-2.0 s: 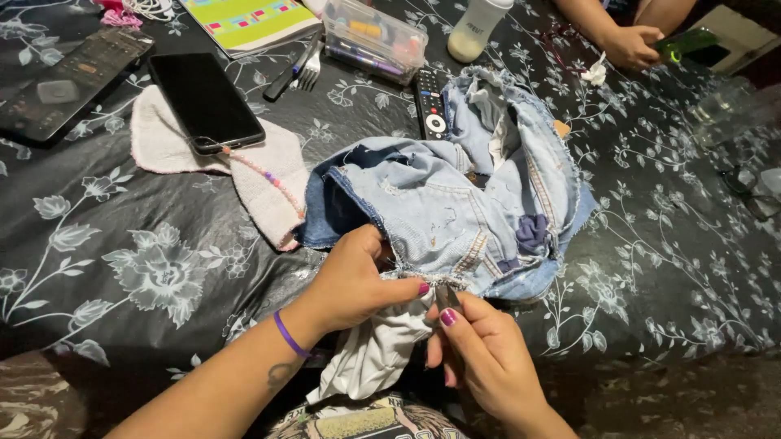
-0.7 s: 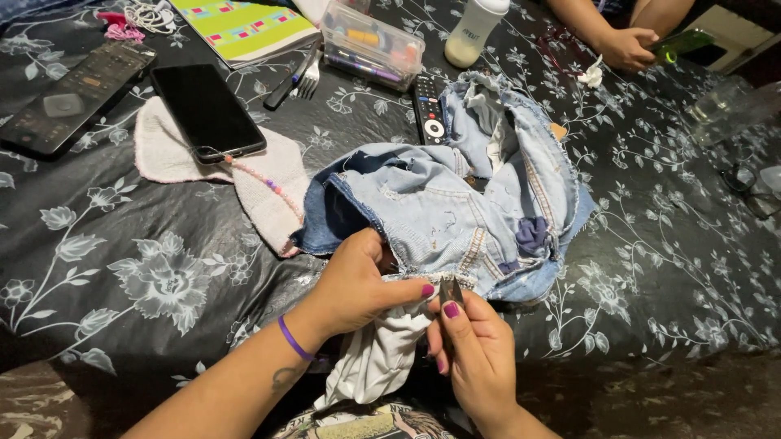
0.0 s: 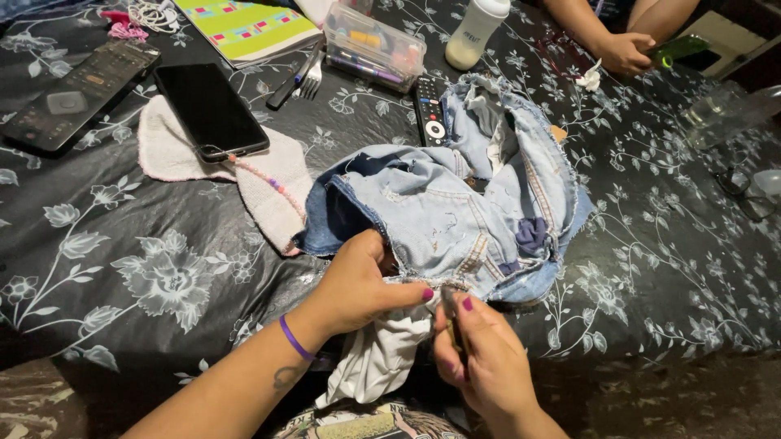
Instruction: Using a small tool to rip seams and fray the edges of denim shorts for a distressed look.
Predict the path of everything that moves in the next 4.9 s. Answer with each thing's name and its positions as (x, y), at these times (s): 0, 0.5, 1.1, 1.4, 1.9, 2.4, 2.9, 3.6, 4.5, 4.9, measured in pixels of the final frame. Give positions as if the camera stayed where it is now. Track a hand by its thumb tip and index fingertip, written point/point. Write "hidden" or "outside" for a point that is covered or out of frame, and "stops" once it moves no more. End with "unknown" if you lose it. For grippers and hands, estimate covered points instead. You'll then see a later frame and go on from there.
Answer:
yellow-handled thread snips: (454, 322) (449, 326) (447, 325) (485, 312) (449, 332) (449, 331) (445, 329) (459, 327) (454, 330) (452, 329)
left hand: (425, 291)/(380, 270) (425, 293)/(382, 270) (426, 292)/(380, 270) (429, 305)/(373, 277) (421, 298)/(382, 270) (423, 298)/(383, 272) (425, 294)/(387, 270) (419, 282)/(422, 240) (424, 283)/(378, 267) (424, 282)/(380, 266)
right hand: (462, 296)/(435, 324) (454, 301)/(433, 330) (460, 296)/(429, 324) (501, 283)/(467, 309) (459, 303)/(429, 335) (455, 300)/(429, 329) (462, 300)/(429, 328) (469, 298)/(439, 324) stops

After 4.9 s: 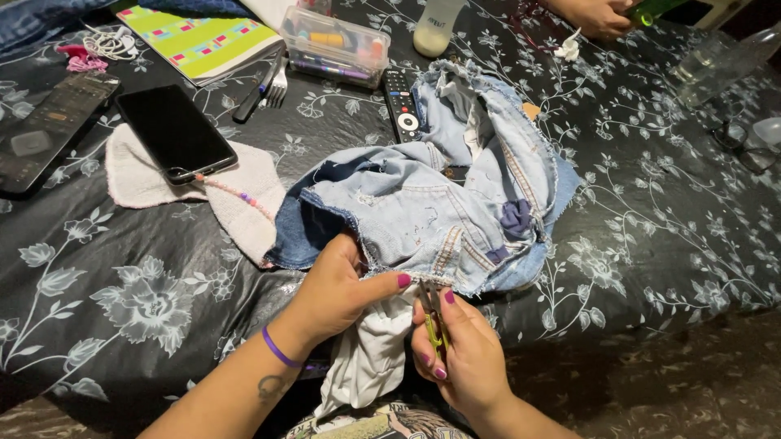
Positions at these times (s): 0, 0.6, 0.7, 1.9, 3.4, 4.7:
yellow-handled thread snips: (434, 322) (443, 326) (443, 327) (457, 328) (481, 309) (444, 324)
left hand: (402, 277)/(357, 267) (405, 277)/(374, 263) (406, 276)/(391, 259) (404, 275)/(395, 243) (407, 288)/(356, 270) (403, 278)/(368, 266)
right hand: (446, 290)/(417, 317) (452, 293)/(425, 324) (448, 294)/(422, 324) (464, 295)/(435, 327) (494, 279)/(461, 306) (455, 292)/(427, 323)

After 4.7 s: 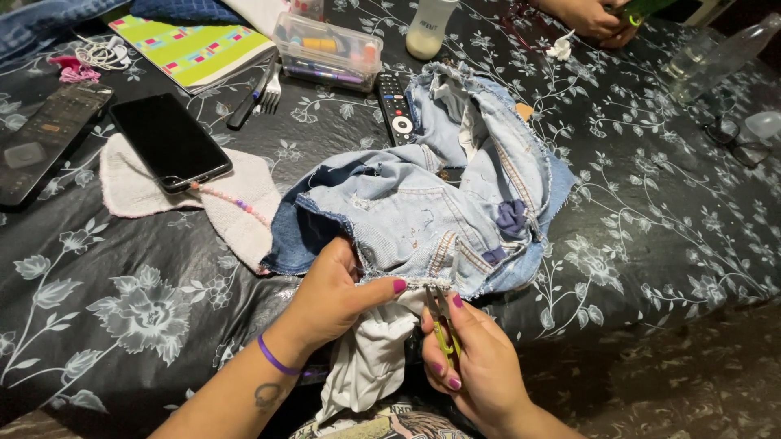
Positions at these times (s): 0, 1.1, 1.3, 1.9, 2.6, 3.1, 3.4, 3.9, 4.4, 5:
light blue denim shorts: (433, 205) (432, 203) (431, 205) (433, 205) (433, 205) (438, 205) (441, 205) (459, 202) (466, 201) (456, 203)
yellow-handled thread snips: (442, 326) (495, 308) (468, 328) (477, 323) (490, 305) (499, 293) (489, 282) (497, 285) (502, 286) (505, 286)
left hand: (400, 281)/(364, 270) (404, 285)/(367, 273) (403, 285)/(374, 270) (405, 285)/(371, 268) (403, 286)/(356, 271) (403, 283)/(356, 272) (400, 281)/(352, 270) (444, 291)/(436, 286) (459, 297)/(443, 293) (411, 277)/(408, 276)
right hand: (452, 294)/(424, 325) (441, 302)/(485, 303) (423, 299)/(451, 314) (461, 283)/(468, 315) (425, 294)/(450, 322) (445, 291)/(485, 292) (442, 290)/(472, 287) (453, 292)/(483, 295) (457, 294)/(486, 297) (459, 293)/(490, 296)

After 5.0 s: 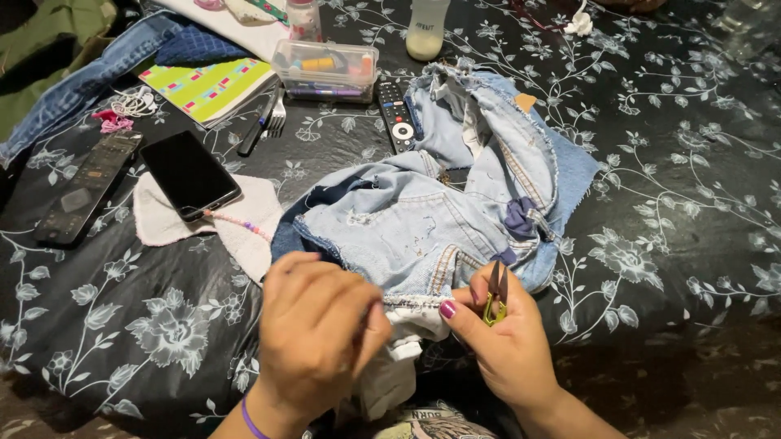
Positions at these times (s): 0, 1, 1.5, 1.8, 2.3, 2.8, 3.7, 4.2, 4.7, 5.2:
yellow-handled thread snips: (495, 296) (489, 301) (489, 307) (486, 310) (487, 310) (486, 312) (485, 312) (485, 320) (477, 326) (485, 324)
left hand: (379, 295)/(376, 295) (390, 307)/(387, 301) (413, 309)/(403, 313) (418, 318)/(405, 314) (376, 292)/(376, 298) (414, 314)/(410, 313) (373, 297)/(371, 301) (425, 325)/(418, 321) (428, 336)/(414, 325) (327, 266)/(329, 277)
right hand: (446, 305)/(480, 307) (439, 311)/(473, 313) (439, 311)/(478, 320) (438, 316)/(476, 323) (439, 315)/(476, 322) (438, 316)/(477, 322) (439, 313)/(477, 322) (449, 321)/(472, 328) (442, 326)/(466, 329) (448, 322)/(475, 330)

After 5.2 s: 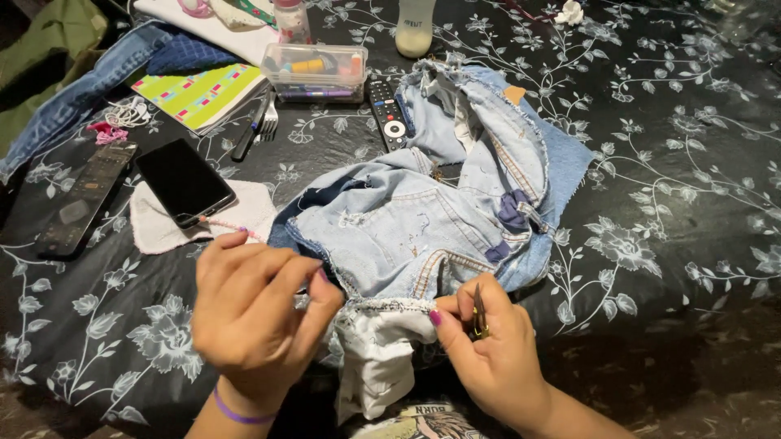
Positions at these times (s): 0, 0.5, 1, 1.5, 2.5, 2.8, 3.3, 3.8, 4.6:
yellow-handled thread snips: (478, 316) (486, 315) (477, 334) (484, 329) (485, 332) (484, 331) (481, 337) (484, 334) (489, 315)
left hand: (316, 264)/(319, 275) (420, 321)/(414, 313) (426, 332)/(417, 325) (426, 332)/(419, 310) (338, 283)/(341, 285) (406, 314)/(401, 308) (424, 326)/(415, 321) (397, 318)/(395, 309) (349, 333)/(340, 335)

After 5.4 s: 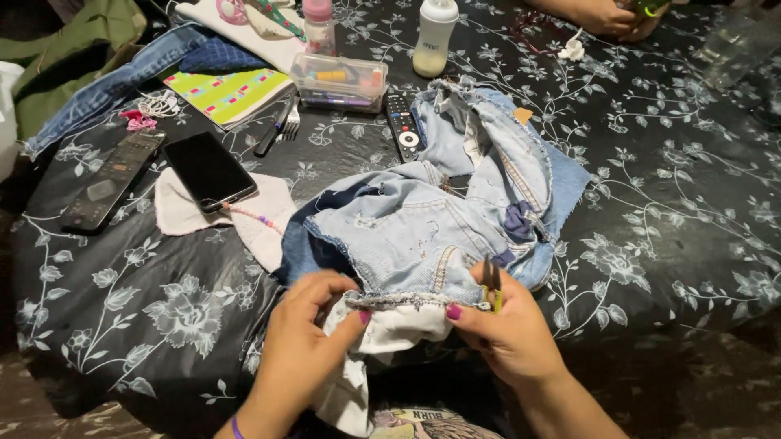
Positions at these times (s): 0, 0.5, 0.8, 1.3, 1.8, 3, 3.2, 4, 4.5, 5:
light blue denim shorts: (442, 219) (436, 222) (434, 224) (428, 212) (422, 206) (420, 206) (420, 207) stops
yellow-handled thread snips: (492, 288) (441, 366) hidden hidden hidden (392, 231) (437, 275) (445, 314) (432, 307) (442, 314)
left hand: (359, 314)/(359, 292) (402, 353)/(389, 287) (374, 301)/(359, 336) (383, 308)/(371, 328) (393, 303)/(381, 318) (403, 301)/(403, 275) (400, 299)/(401, 271) (403, 305)/(405, 276) stops
right hand: (450, 314)/(466, 284) (417, 372)/(396, 326) (417, 302)/(394, 272) (378, 235)/(363, 227) (367, 231)/(354, 236) (395, 236)/(381, 213) (431, 289)/(430, 251) (441, 323)/(437, 305) (438, 313)/(430, 305) (450, 321)/(440, 309)

